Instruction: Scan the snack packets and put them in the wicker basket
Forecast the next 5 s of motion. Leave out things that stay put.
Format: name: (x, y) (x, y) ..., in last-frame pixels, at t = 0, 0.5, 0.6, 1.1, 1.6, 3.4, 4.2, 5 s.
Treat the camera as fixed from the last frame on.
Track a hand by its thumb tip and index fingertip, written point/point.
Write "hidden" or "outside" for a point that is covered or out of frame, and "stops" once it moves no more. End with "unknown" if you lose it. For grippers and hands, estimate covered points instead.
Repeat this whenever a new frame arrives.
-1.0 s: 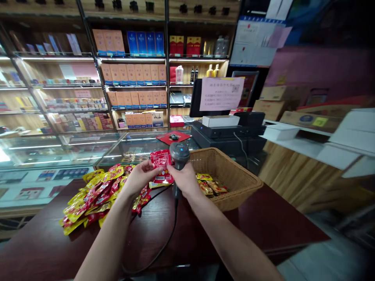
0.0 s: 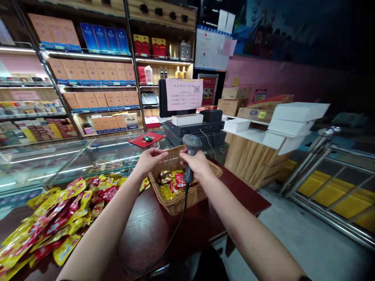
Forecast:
gray barcode scanner: (191, 151) (139, 181) (135, 187) (133, 212) (133, 211) (142, 222) (139, 214) (174, 151)
gold snack packet: hidden hidden hidden (95, 210) (88, 220) (134, 193) (127, 195) (160, 157)
left hand: (169, 153)/(164, 155) (114, 191)/(110, 190) (109, 201)/(105, 200) (104, 221)/(106, 215) (93, 219)/(96, 218) (133, 196)/(128, 195) (125, 200)/(120, 198) (156, 159)/(155, 157)
right hand: (180, 154)/(183, 152) (125, 188)/(129, 185) (121, 199)/(125, 196) (122, 223)/(127, 218) (121, 221)/(126, 218) (131, 228)/(136, 234) (127, 220)/(131, 214) (160, 155)/(166, 153)

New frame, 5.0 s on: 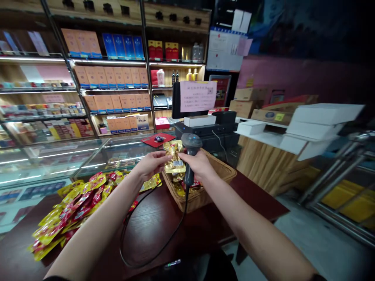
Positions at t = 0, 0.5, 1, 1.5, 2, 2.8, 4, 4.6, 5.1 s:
gray barcode scanner: (191, 151) (212, 154) (210, 151) (167, 173) (149, 207) (156, 205) (153, 196) (153, 197) (152, 214)
gold snack packet: (174, 157) (194, 157) (188, 185) stops
red snack packet: (125, 189) (125, 189) (125, 189) (125, 189) (125, 189) (135, 199) (128, 199) (132, 192) (143, 185)
left hand: (174, 158)/(172, 156) (199, 157)/(194, 156) (192, 153)/(187, 151) (135, 176)/(135, 170) (127, 214)/(126, 205) (135, 208)/(134, 207) (134, 201)/(132, 197) (136, 192)/(135, 192) (146, 186)/(146, 186)
right hand: (177, 154)/(182, 152) (199, 155)/(202, 154) (197, 153)/(202, 152) (154, 180)/(157, 178) (137, 217)/(141, 217) (145, 210)/(147, 208) (141, 201)/(143, 199) (142, 200)/(145, 195) (141, 216)/(146, 219)

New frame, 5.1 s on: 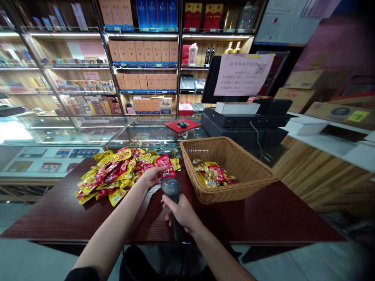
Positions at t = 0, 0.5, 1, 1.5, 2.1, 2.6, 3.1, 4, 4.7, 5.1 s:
gray barcode scanner: (172, 196) (174, 193) (172, 193) (178, 182) (237, 142) (267, 152) (235, 149) (178, 192) (178, 193) (172, 199)
red snack packet: (165, 166) (164, 166) (163, 166) (160, 166) (206, 143) (214, 170) stops
left hand: (167, 168)/(167, 168) (167, 168)/(166, 169) (166, 168)/(165, 168) (162, 169)/(160, 168) (216, 145)/(211, 145) (242, 153)/(231, 155) (199, 145)/(193, 145) (162, 172)/(160, 167) (161, 170)/(159, 167) (160, 171)/(160, 172)
right hand: (162, 195)/(166, 198) (164, 192)/(167, 200) (163, 192)/(166, 199) (167, 183)/(169, 183) (218, 142)/(224, 141) (247, 152)/(254, 152) (218, 151)/(223, 150) (167, 194)/(170, 193) (167, 197)/(171, 196) (160, 203)/(165, 200)

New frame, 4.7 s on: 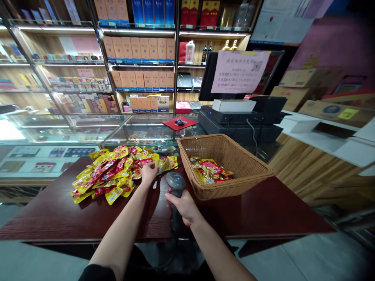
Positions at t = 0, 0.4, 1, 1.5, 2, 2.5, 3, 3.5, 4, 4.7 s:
gray barcode scanner: (176, 190) (169, 196) (166, 198) (164, 198) (169, 193) (246, 153) (272, 144) (261, 143) (183, 166) (159, 199)
long yellow snack packet: (166, 164) (164, 168) (166, 165) (166, 165) (164, 164) (202, 156) (228, 146) (217, 168) stops
left hand: (158, 167)/(157, 164) (158, 169)/(157, 170) (158, 167)/(157, 167) (157, 167)/(156, 167) (154, 166)/(153, 167) (193, 153)/(191, 153) (228, 142)/(224, 141) (223, 140)/(217, 137) (146, 165)/(145, 157) (128, 184)/(129, 178)
right hand: (164, 194)/(168, 193) (158, 200)/(163, 198) (154, 201)/(158, 205) (153, 202)/(157, 207) (156, 197)/(159, 199) (225, 154)/(231, 154) (249, 145)/(262, 144) (239, 145)/(250, 144) (170, 176)/(175, 174) (146, 207)/(152, 204)

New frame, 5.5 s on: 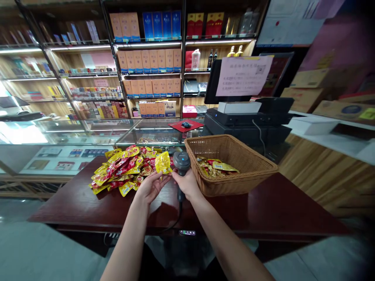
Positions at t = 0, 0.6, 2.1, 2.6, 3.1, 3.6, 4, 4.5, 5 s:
gray barcode scanner: (182, 168) (183, 169) (180, 168) (177, 165) (179, 167) (178, 165) (181, 165) (184, 172) (190, 166)
small yellow snack packet: (163, 163) (165, 164) (157, 159) (149, 160) (159, 163) (152, 152) (152, 155) (158, 161) (162, 150)
left hand: (163, 173)/(163, 170) (165, 175)/(162, 172) (159, 166)/(156, 160) (156, 168)/(155, 162) (162, 162)/(161, 165) (160, 159)/(157, 153) (160, 159)/(157, 152) (161, 160)/(158, 155) (168, 156)/(164, 150)
right hand: (171, 172)/(173, 171) (172, 172)/(175, 171) (168, 167)/(171, 169) (164, 168)/(167, 166) (166, 170)/(168, 163) (163, 168)/(167, 160) (167, 166)/(169, 164) (168, 173)/(172, 170) (177, 163)/(180, 161)

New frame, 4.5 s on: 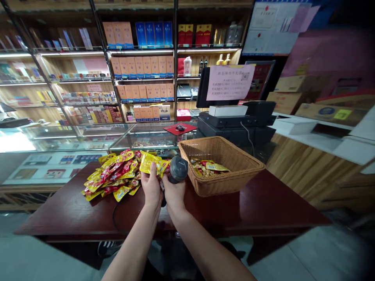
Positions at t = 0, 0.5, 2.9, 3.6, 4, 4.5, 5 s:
gray barcode scanner: (178, 173) (183, 167) (173, 199) (174, 196) (174, 195) (173, 195) (171, 195)
small yellow snack packet: (152, 164) (156, 153) (169, 168) (168, 167) (167, 167) stops
left hand: (155, 162)/(152, 158) (161, 159)/(158, 153) (172, 170)/(172, 168) (172, 168)/(171, 166) (171, 168)/(171, 167) (171, 168)/(169, 167) (169, 168)/(168, 166)
right hand: (162, 175)/(166, 172) (170, 164)/(173, 163) (163, 197)/(166, 207) (163, 193)/(163, 204) (163, 193)/(163, 203) (161, 193)/(161, 199) (160, 194)/(160, 201)

